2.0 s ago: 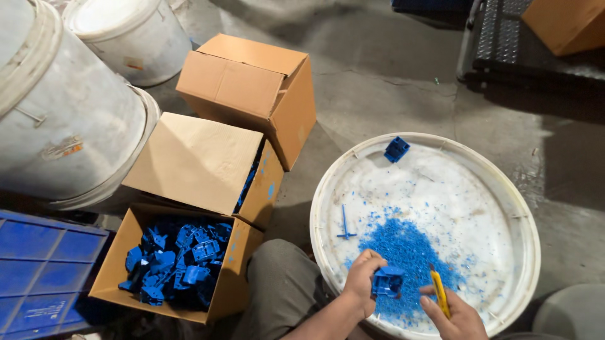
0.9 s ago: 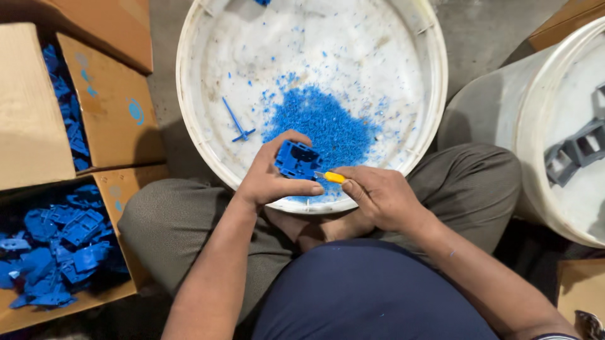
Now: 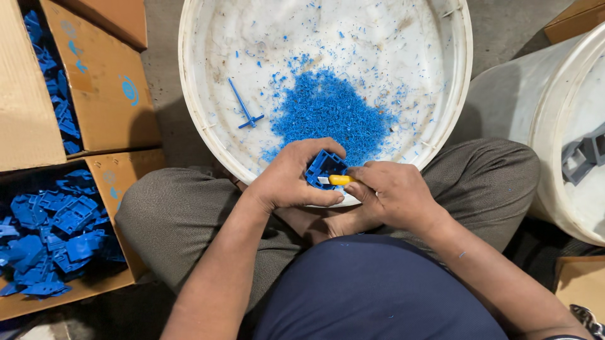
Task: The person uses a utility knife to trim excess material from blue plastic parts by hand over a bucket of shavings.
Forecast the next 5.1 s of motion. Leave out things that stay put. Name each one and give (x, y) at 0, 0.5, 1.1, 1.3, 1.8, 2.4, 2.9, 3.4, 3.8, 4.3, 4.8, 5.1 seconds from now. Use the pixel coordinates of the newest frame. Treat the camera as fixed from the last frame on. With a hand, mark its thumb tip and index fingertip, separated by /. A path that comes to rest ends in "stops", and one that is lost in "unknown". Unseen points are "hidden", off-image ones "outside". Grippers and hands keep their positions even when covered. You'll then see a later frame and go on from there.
blue plastic housing part: (325, 170) (326, 161) (323, 157) (325, 157) (321, 151) (325, 158) stops
yellow utility knife: (338, 179) (338, 169) (337, 167) (338, 164) (346, 153) (346, 166) stops
left hand: (338, 199)/(341, 160) (354, 186)/(339, 151) (356, 180)/(334, 147) (360, 178)/(333, 145) (359, 173)/(331, 136) (353, 186)/(338, 145) (353, 186)/(337, 145) (355, 175)/(333, 140) (339, 169)/(332, 137) (339, 170)/(334, 140) stops
right hand: (348, 188)/(350, 174) (355, 182)/(349, 166) (349, 179)/(345, 163) (351, 178)/(345, 161) (353, 165)/(345, 160) (354, 173)/(355, 165) (354, 174)/(354, 165) (355, 169)/(355, 164) (355, 164)/(358, 163) (352, 164)/(360, 170) (351, 165)/(358, 169) (350, 165)/(362, 172)

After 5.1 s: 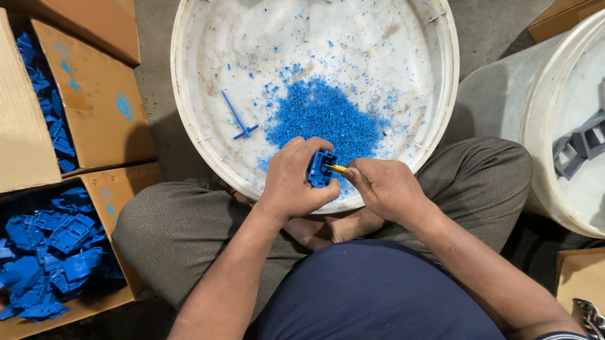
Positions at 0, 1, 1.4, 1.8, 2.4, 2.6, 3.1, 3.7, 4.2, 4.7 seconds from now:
left hand: (333, 179)/(329, 151) (351, 181)/(321, 150) (354, 182)/(326, 149) (348, 177)/(324, 149) (342, 190)/(327, 154) (342, 191)/(327, 156) (342, 189)/(329, 155) (333, 192)/(330, 156) (336, 197)/(332, 163) (341, 188)/(333, 156)
right hand: (344, 172)/(357, 178) (346, 167)/(344, 172) (342, 172)/(343, 173) (340, 169)/(335, 177) (344, 179)/(341, 165) (344, 179)/(341, 165) (343, 179)/(341, 170) (346, 180)/(343, 168) (339, 187)/(342, 169) (343, 181)/(342, 170)

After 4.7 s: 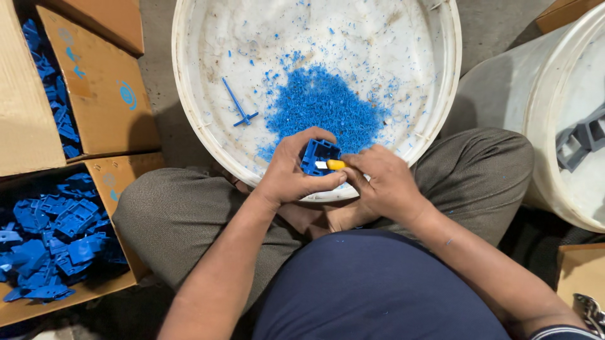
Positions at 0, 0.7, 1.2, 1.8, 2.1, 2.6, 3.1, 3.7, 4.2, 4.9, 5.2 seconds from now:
blue plastic housing part: (320, 158) (323, 166) (312, 160) (318, 174) (330, 144) (292, 153) (320, 168) (322, 175) (317, 152) (320, 158) (331, 150)
yellow utility knife: (335, 164) (337, 173) (365, 153) (334, 166) (368, 137) (339, 153) (352, 159) (349, 168) (353, 166) (343, 171) (358, 164)
left hand: (343, 180)/(336, 148) (339, 190)/(337, 155) (329, 186)/(312, 141) (327, 187)/(313, 141) (307, 152)/(297, 126) (296, 138)/(298, 127) (326, 149)/(329, 149) (330, 153)/(332, 156) (322, 140)/(320, 137) (324, 142)/(314, 134) (322, 129)/(327, 125)
right hand: (345, 173)/(344, 162) (342, 176)/(348, 177) (366, 159)/(354, 166) (326, 178)/(323, 163) (355, 148)/(351, 158) (346, 161)/(334, 147) (333, 173)/(341, 159) (326, 176)/(349, 171) (328, 177)/(351, 174) (327, 179)/(349, 180) (340, 180)/(344, 156)

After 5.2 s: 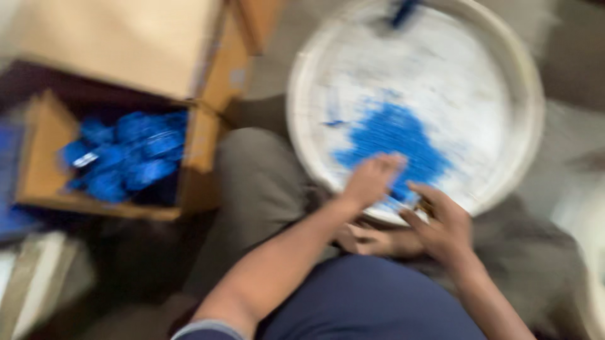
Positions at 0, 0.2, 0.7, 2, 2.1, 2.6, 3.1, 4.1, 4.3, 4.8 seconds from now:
blue plastic housing part: (399, 184) (388, 192) hidden hidden hidden hidden hidden hidden hidden hidden
blue plastic housing part: (405, 11) (405, 11) (405, 11) (391, 12) (391, 29) (390, 149) (374, 167) (386, 181) stops
yellow utility knife: (423, 203) (432, 202) (444, 207) (394, 200) (400, 207) (427, 184) (418, 181) (404, 184) (402, 187) (400, 194)
left hand: (400, 163)/(401, 164) (402, 154)/(400, 162) (75, 97)/(78, 101) (392, 39)/(371, 14) (398, 41)/(379, 17) (399, 154)/(393, 131) (387, 147)/(387, 142) (390, 151)/(391, 153) stops
right hand: (401, 211)/(411, 192) (411, 199)/(413, 192) (432, 189)/(430, 190) (392, 205)/(389, 192) (398, 200)/(395, 187) (427, 186)/(426, 171) (403, 197)/(409, 173) (372, 203)/(404, 189) (373, 202)/(406, 196) (374, 199)/(408, 203)

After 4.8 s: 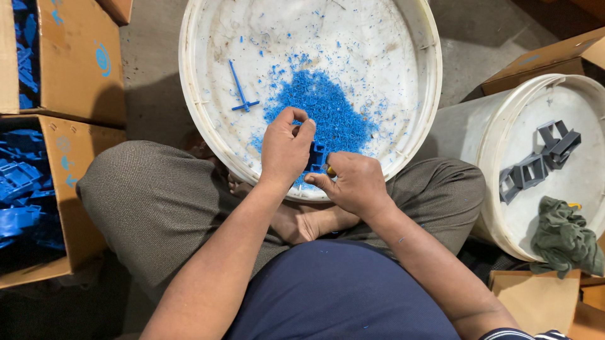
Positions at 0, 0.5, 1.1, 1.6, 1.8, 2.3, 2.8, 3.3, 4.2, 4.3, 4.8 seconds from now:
blue plastic housing part: (316, 158) (311, 147) (313, 150) (314, 152) (316, 152) (312, 146) stops
yellow utility knife: (330, 169) (340, 150) (338, 147) (337, 150) (335, 153) (339, 155) (334, 148) (332, 153) (337, 151) (336, 152) (334, 157)
left hand: (311, 121)/(309, 124) (302, 119)/(310, 125) (303, 119)/(310, 134) (307, 118)/(310, 138) (311, 118)/(310, 141) (300, 113)/(298, 141) (311, 118)/(306, 141) (309, 115)/(306, 139) (318, 138)/(313, 134) (318, 138)/(313, 134) (319, 132)/(315, 131)
right hand: (304, 181)/(339, 176) (322, 154)/(331, 156) (310, 166)/(338, 157) (310, 165)/(336, 155) (310, 165)/(334, 158) (315, 164)/(333, 162) (311, 162)/(335, 151) (311, 161)/(331, 160) (313, 163)/(335, 158) (313, 162)/(334, 159) (316, 158)/(336, 161)

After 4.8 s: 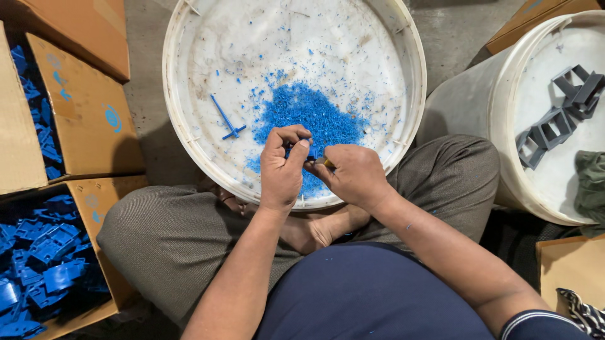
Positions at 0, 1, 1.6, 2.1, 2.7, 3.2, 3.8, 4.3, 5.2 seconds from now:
blue plastic housing part: (304, 154) (304, 166) (306, 166) (305, 162) (303, 161) (303, 161) (300, 160) (297, 155) (300, 149)
left hand: (305, 143)/(300, 143) (301, 137)/(304, 150) (301, 133)/(305, 149) (300, 131)/(303, 147) (300, 131)/(302, 148) (299, 131)/(301, 147) (295, 129)/(299, 145) (284, 127)/(291, 143) (277, 135)/(285, 136)
right hand: (309, 168)/(330, 166) (301, 193)/(324, 157) (298, 197)/(323, 158) (296, 191)/(323, 166) (296, 191)/(324, 164) (293, 189)/(321, 162) (292, 189)/(325, 170) (297, 183)/(327, 177) (304, 169)/(327, 171)

